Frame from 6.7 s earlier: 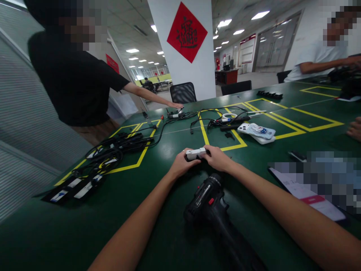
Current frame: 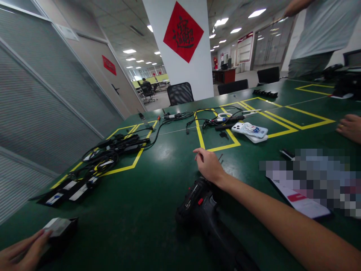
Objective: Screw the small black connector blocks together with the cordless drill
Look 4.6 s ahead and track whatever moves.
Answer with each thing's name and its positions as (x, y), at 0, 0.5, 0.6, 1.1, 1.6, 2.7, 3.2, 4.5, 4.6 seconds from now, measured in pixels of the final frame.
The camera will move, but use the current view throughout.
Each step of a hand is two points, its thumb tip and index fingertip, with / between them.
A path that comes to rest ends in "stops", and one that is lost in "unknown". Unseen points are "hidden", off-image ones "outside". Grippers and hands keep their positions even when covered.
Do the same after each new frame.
black connector block with white label: hidden hidden hidden (137, 178) (192, 150) (190, 151) stops
black and red cordless drill: (197, 205) (197, 205) (197, 205) (197, 205) (197, 205) (232, 188) (238, 171) (236, 175) (236, 175)
right hand: (193, 156)/(193, 152) (193, 156)/(193, 152) (193, 156)/(193, 152) (193, 157)/(193, 152) (207, 161)/(203, 158) (223, 225)/(223, 181) (228, 186)/(229, 205) (225, 188)/(219, 196) (224, 188)/(222, 204)

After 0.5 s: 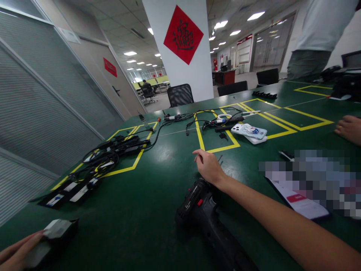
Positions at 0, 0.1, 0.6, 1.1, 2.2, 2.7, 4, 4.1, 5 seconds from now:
black connector block with white label: hidden hidden (137, 179) (192, 151) (190, 152) (188, 155) stops
black and red cordless drill: (197, 205) (197, 205) (197, 205) (197, 205) (230, 188) (237, 172) (235, 175) (235, 176) (232, 176)
right hand: (193, 157)/(193, 153) (193, 157)/(193, 153) (193, 158)/(193, 154) (206, 162)/(202, 159) (222, 225)/(222, 182) (227, 187)/(228, 206) (224, 188)/(218, 197) (223, 189)/(221, 204) (220, 190)/(219, 199)

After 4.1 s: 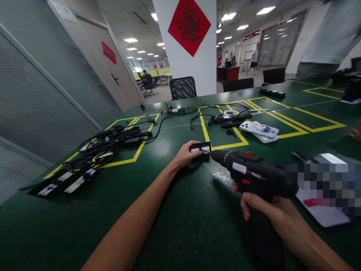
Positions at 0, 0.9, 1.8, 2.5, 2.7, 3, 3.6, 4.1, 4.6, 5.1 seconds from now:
black and red cordless drill: (257, 175) (255, 175) (249, 176) stops
right hand: (243, 189)/(239, 206) (240, 190)/(237, 200) (235, 194)/(238, 214) (232, 196)/(230, 199) (231, 197)/(229, 198) (231, 196)/(228, 197) (233, 194)/(230, 197) stops

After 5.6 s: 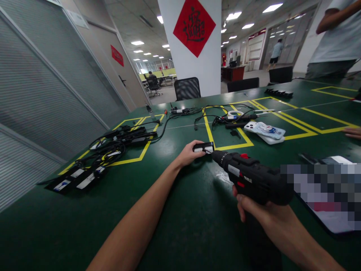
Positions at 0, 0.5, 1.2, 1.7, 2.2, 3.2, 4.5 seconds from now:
right hand: (238, 194)/(236, 196) (238, 193)/(239, 203) (238, 194)/(235, 193) (238, 193)/(239, 206) (239, 193)/(236, 193) stops

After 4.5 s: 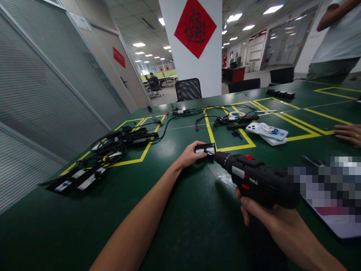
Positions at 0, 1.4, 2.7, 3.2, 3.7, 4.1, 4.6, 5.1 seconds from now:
right hand: (242, 195)/(240, 198) (249, 195)/(241, 195) (247, 197)/(248, 213) (246, 197)/(252, 221) (247, 197)/(253, 224) (246, 196)/(252, 221) (246, 197)/(252, 224) (246, 196)/(247, 213)

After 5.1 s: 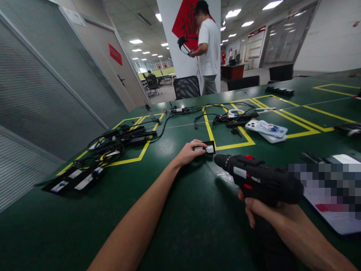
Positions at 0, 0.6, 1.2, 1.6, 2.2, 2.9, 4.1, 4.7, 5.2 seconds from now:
right hand: (245, 194)/(247, 211) (246, 195)/(243, 205) (246, 195)/(242, 201) (247, 194)/(243, 202) stops

